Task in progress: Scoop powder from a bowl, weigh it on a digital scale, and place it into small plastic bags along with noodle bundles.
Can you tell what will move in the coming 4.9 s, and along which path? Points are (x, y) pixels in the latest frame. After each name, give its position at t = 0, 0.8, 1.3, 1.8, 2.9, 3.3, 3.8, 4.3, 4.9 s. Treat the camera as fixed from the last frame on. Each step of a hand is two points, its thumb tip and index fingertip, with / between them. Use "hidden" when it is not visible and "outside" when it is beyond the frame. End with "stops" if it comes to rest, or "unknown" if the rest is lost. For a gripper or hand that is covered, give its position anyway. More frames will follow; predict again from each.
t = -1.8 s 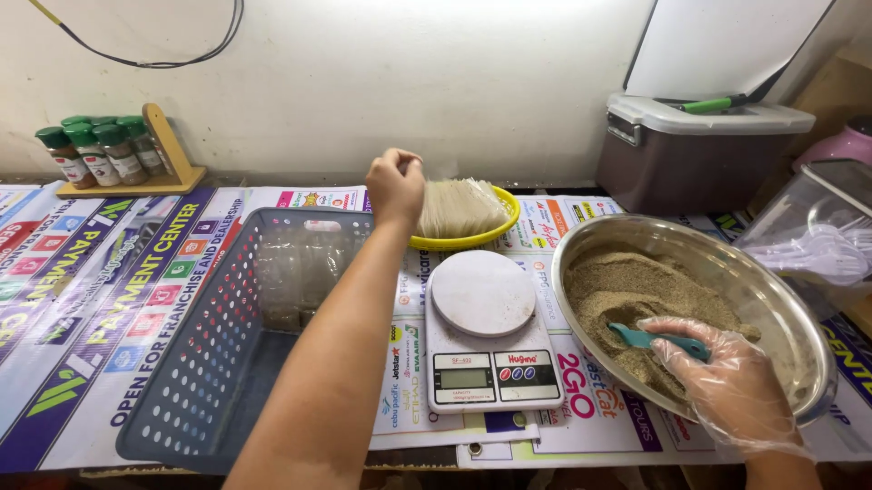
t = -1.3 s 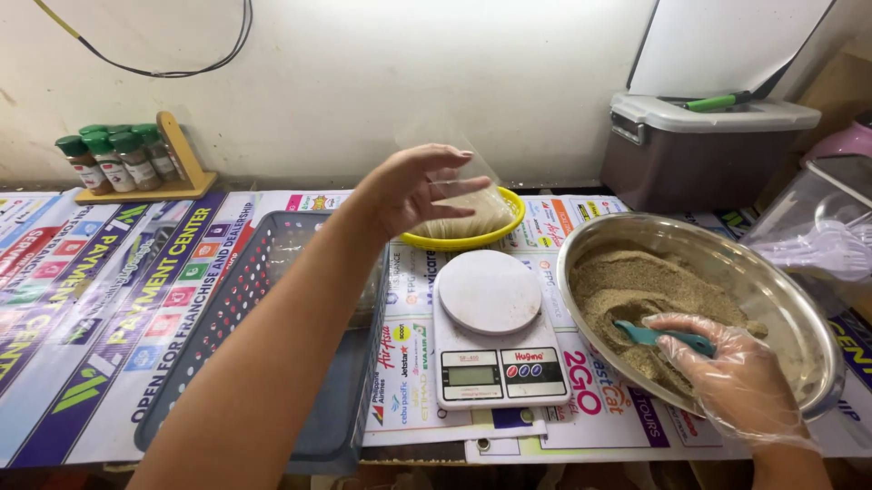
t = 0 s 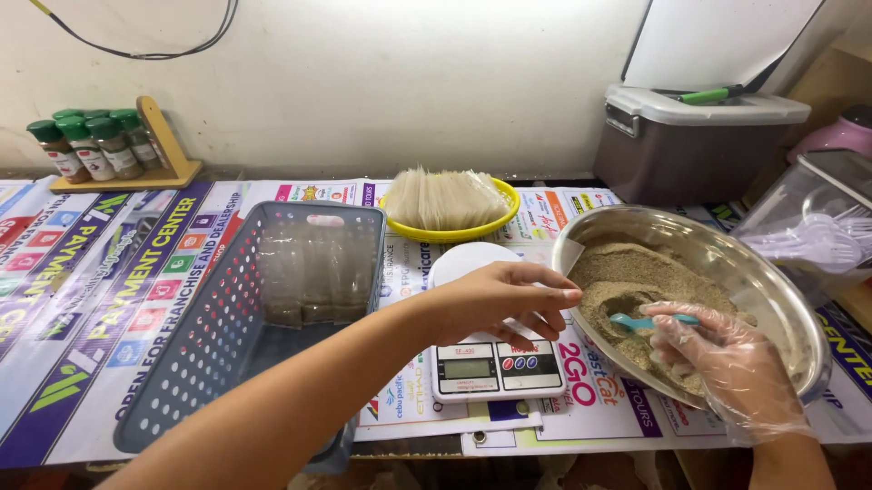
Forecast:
teal measuring spoon: (654, 321) (660, 323) (658, 323) (679, 310) (654, 303) (582, 307) (600, 335) (743, 280) (641, 308)
small clear plastic bag: (556, 279) (527, 262) (542, 284) (540, 271) (532, 287) (546, 304) (567, 342) (564, 319) (538, 265)
left hand: (572, 297)/(574, 303) (550, 268)/(546, 271) (557, 293)/(558, 289) (562, 301)/(560, 284) (555, 330)/(549, 305) (556, 344)/(538, 326) (572, 332)/(570, 369) (564, 330)/(559, 346) (543, 296)/(543, 270)
right hand: (661, 324)/(651, 314) (665, 332)/(662, 326) (665, 330)/(665, 328) (701, 313)/(697, 307) (700, 316)/(688, 303) (615, 313)/(598, 300) (641, 323)/(632, 303) (793, 285)/(780, 268) (663, 303)/(650, 297)

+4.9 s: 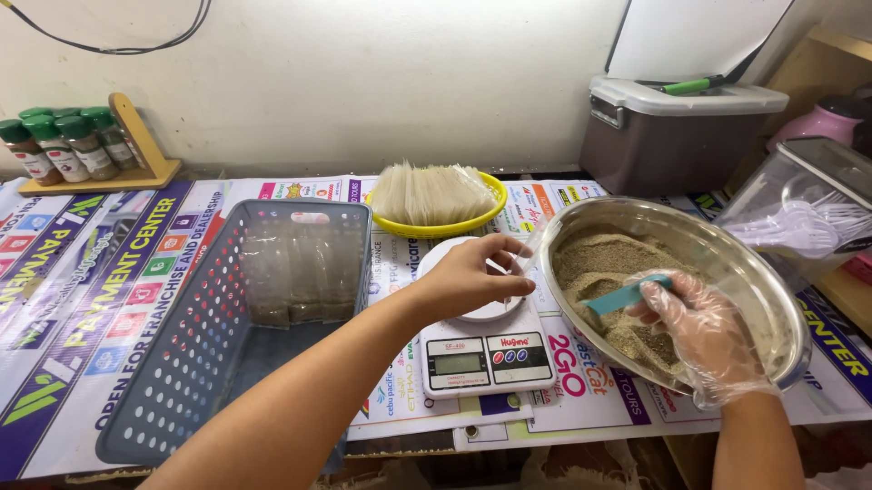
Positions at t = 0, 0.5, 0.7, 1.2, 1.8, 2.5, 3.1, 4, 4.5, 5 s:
teal measuring spoon: (627, 295) (631, 304) (633, 308) (671, 271) (672, 268) (656, 270) (625, 272) (675, 269) (637, 291) (654, 263)
small clear plastic bag: (525, 256) (537, 254) (540, 257) (533, 263) (539, 267) (542, 275) (537, 281) (528, 270) (519, 271) (533, 279)
left hand: (530, 287)/(530, 261) (528, 293)/(535, 257) (530, 295)/(536, 256) (531, 299)/(527, 265) (529, 304)/(525, 271) (526, 309)/(523, 277) (526, 316)/(524, 278) (533, 267)/(551, 255) (532, 285)/(534, 269) (524, 312)/(527, 285)
right hand: (649, 290)/(636, 285) (660, 292)/(646, 285) (658, 297)/(644, 288) (706, 284)/(696, 264) (718, 288)/(703, 265) (706, 286)/(689, 265) (664, 284)/(652, 256) (701, 287)/(697, 259) (658, 300)/(653, 277) (702, 284)/(686, 258)

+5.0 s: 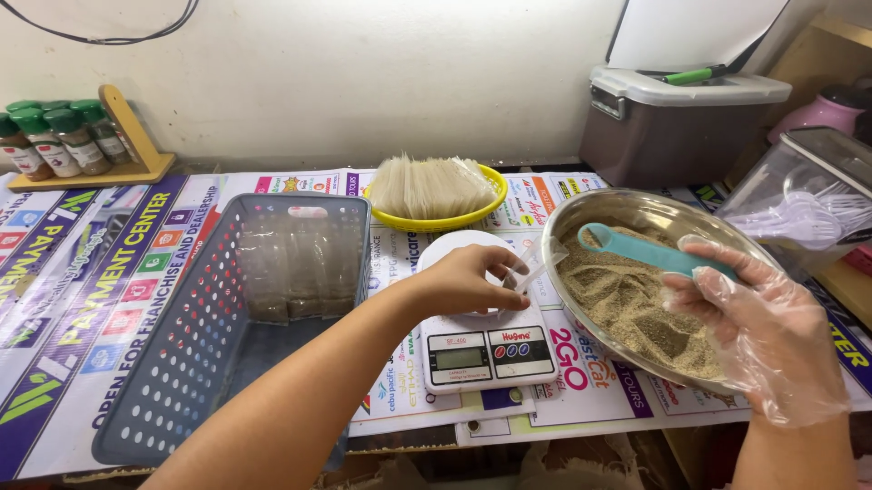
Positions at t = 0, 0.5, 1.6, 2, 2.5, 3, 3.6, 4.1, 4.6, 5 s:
teal measuring spoon: (657, 255) (622, 262) (642, 291) (644, 290) (632, 298) stops
small clear plastic bag: (534, 271) (530, 279) (486, 259) (475, 275) (463, 275) (482, 269) (489, 261) (490, 268) stops
left hand: (526, 304)/(528, 277) (528, 309)/(530, 285) (500, 249)/(492, 252) (469, 260)/(462, 268) (480, 252)/(475, 259) (465, 246)/(470, 186) (495, 246)/(491, 248) (479, 257)/(489, 255) (496, 235)/(491, 245) (475, 257)/(483, 264)
right hand: (705, 275)/(689, 249) (656, 280)/(652, 248) (666, 299)/(659, 277) (667, 303)/(664, 278) (660, 311)/(650, 290) (659, 312)/(650, 290) (659, 313)/(649, 291) (657, 313)/(650, 292) (658, 312)/(649, 292) (653, 313)/(640, 295)

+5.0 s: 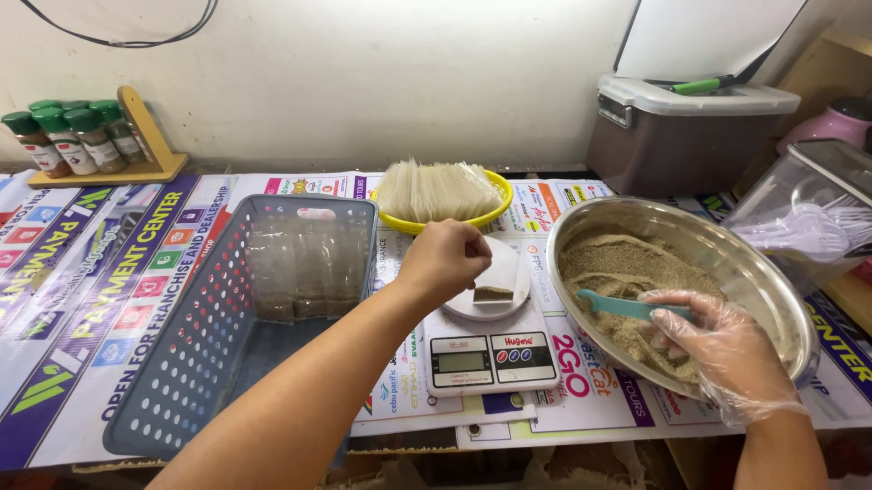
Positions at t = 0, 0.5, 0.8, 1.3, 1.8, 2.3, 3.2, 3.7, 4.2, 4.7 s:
small clear plastic bag: (496, 276) (485, 266) (489, 268) (479, 264) (480, 273) (475, 269) (477, 271) (481, 274) (495, 232) (282, 287)
left hand: (481, 260)/(488, 268) (463, 262)/(473, 272) (467, 272)/(473, 280) (463, 255)/(482, 258) (463, 274)/(464, 275) (467, 265)/(479, 269) (470, 287)/(471, 289) (470, 293)/(462, 283) (491, 226)/(491, 232) (269, 288)/(276, 294)

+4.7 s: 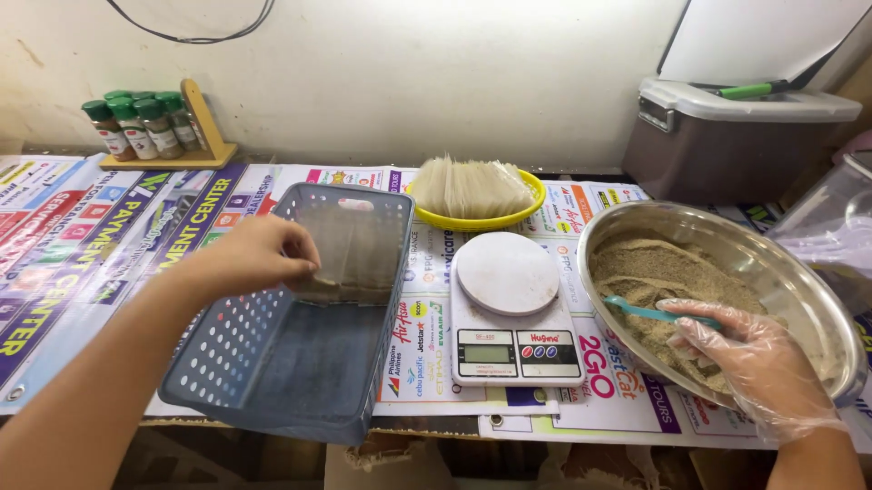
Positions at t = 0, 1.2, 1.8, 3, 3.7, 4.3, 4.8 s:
small clear plastic bag: (322, 269) (334, 282) (332, 280) (340, 273) hidden hidden hidden
left hand: (309, 269)/(315, 276) (346, 251)/(322, 272) (329, 318)/(329, 311) (325, 298)/(337, 299) (405, 183)/(406, 189) (447, 195)/(454, 197) (441, 196)/(442, 173)

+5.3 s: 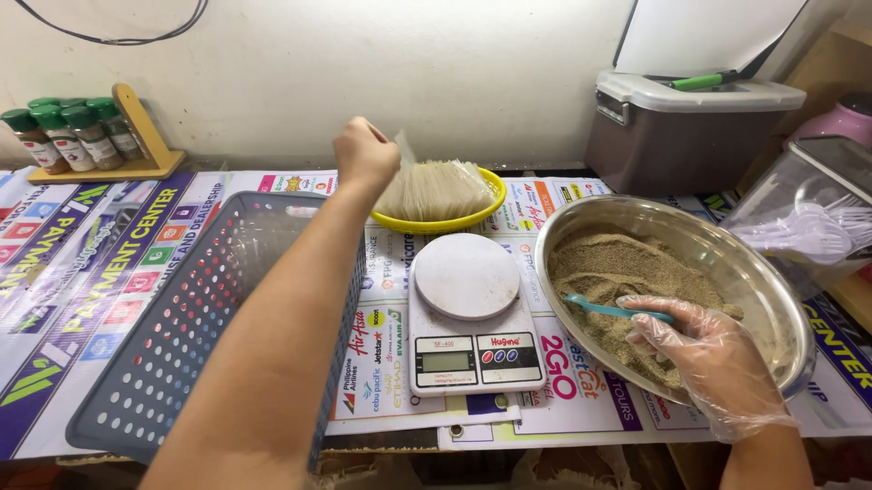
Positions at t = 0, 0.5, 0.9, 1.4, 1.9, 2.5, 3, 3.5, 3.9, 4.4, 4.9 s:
teal measuring spoon: (617, 312) (615, 314) (615, 316) (636, 282) (617, 295) (624, 301) (598, 311) (553, 317) (531, 324) (672, 282) (623, 308)
small clear plastic bag: (403, 155) (347, 130) (479, 255) (479, 269) (491, 275) (487, 285) (489, 288) (491, 299) (497, 318) (489, 285) (481, 258)
left hand: (380, 155)/(386, 148) (374, 145)/(391, 129) (490, 250)/(506, 251) (503, 285)/(503, 279) (500, 318)/(497, 293) (495, 323)/(496, 291) (496, 325)/(494, 291) (490, 331)/(491, 299) (501, 322)/(515, 341) (503, 307)/(497, 303) (490, 285)/(479, 253)
right hand: (641, 323)/(622, 307) (639, 325)/(622, 312) (637, 327)/(623, 308) (665, 297)/(652, 278) (653, 308)/(639, 292) (683, 329)/(666, 305) (645, 336)/(630, 316) (597, 348)/(586, 319) (567, 325)/(558, 312) (715, 279)/(710, 271) (641, 308)/(624, 296)

